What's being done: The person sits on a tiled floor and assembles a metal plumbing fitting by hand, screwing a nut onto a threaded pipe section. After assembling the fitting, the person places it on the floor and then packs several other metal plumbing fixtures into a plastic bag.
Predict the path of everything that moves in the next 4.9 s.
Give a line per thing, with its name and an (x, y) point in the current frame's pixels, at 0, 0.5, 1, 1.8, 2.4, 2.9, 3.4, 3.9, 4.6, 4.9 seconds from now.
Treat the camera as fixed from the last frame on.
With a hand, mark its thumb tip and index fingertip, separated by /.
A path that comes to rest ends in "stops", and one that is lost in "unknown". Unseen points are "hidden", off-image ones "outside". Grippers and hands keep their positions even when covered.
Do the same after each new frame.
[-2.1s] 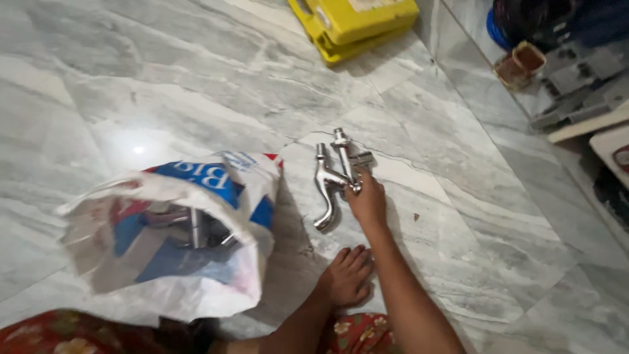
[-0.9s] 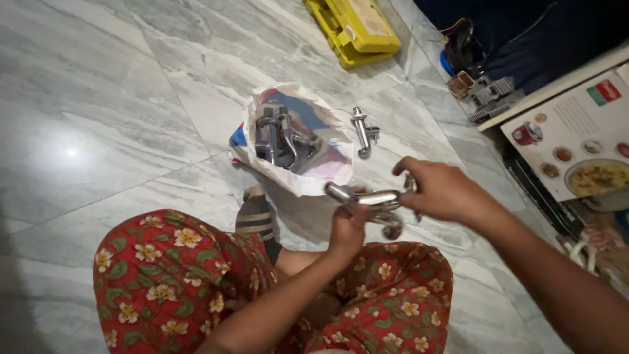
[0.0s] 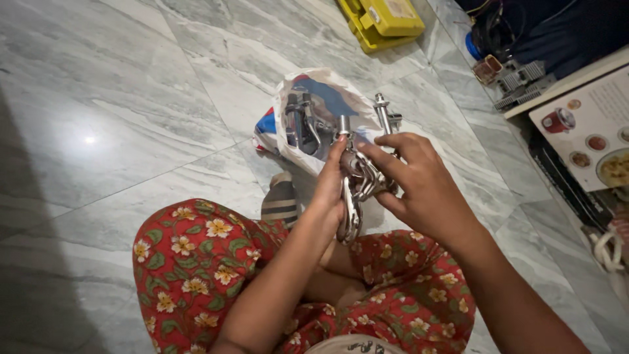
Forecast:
curved chrome faucet with cross handle: (354, 179) (353, 183) (347, 158) (341, 153) (321, 126) (316, 125) (314, 130) (310, 130) (315, 138) (315, 138)
straight chrome tap with side knob: (384, 116) (384, 116) (384, 116) (384, 116) (384, 116) (384, 116) (384, 116) (384, 116) (382, 129) (373, 152)
left hand: (341, 139)/(363, 150) (337, 145)/(360, 160) (318, 143)/(343, 149) (303, 141)/(296, 115) (293, 149)/(285, 106) (304, 151)/(285, 106) (300, 155)/(284, 105) (296, 156)/(284, 105) (270, 138)/(279, 110) (270, 134)/(283, 102)
right hand: (380, 194)/(368, 146) (357, 217)/(403, 154) (370, 174)/(385, 150) (371, 178)/(360, 184) (331, 134)/(332, 137) (318, 128)/(309, 130) (315, 140)/(315, 130) (303, 148)/(321, 134) (382, 145)/(396, 148) (371, 166)/(376, 172)

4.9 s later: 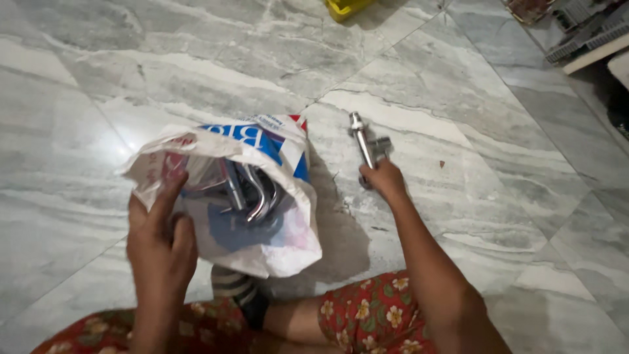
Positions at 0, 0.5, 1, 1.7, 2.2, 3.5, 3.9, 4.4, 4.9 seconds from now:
straight chrome tap with side knob: (365, 147) (352, 210) (276, 227) (260, 161) hidden hidden hidden hidden hidden
white plastic bag with red and blue print: (231, 195) (223, 221) (228, 210) (188, 237) (175, 237) (237, 229) (277, 305) outside outside
left hand: (179, 222)/(184, 175) (203, 199)/(152, 152) (210, 174)/(174, 160) (179, 174)/(182, 158) (174, 174)/(172, 163) (176, 200)/(177, 177) (195, 235)/(193, 221) (211, 295)/(206, 275) outside/(223, 343)
right hand: (363, 169)/(372, 173) (353, 235)/(352, 236) (294, 254)/(296, 245) (260, 172)/(262, 165) (245, 183)/(258, 171) (345, 179)/(337, 173) (377, 245)/(369, 233) (406, 301)/(416, 298) (446, 267)/(449, 259)

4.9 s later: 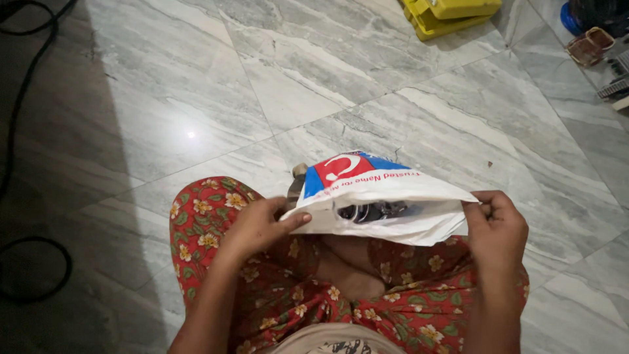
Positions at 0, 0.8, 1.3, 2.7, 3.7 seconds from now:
white plastic bag with red and blue print: (374, 200) (366, 202) (362, 175) (349, 178) (358, 178)
left hand: (306, 217)/(291, 212) (301, 187)/(293, 167) (349, 177)/(346, 159) (363, 192)/(363, 153) (371, 186)/(370, 169)
right hand: (467, 199)/(470, 197) (431, 224)/(436, 207) (414, 158)/(421, 148) (345, 182)/(357, 168) (366, 212)/(356, 216)

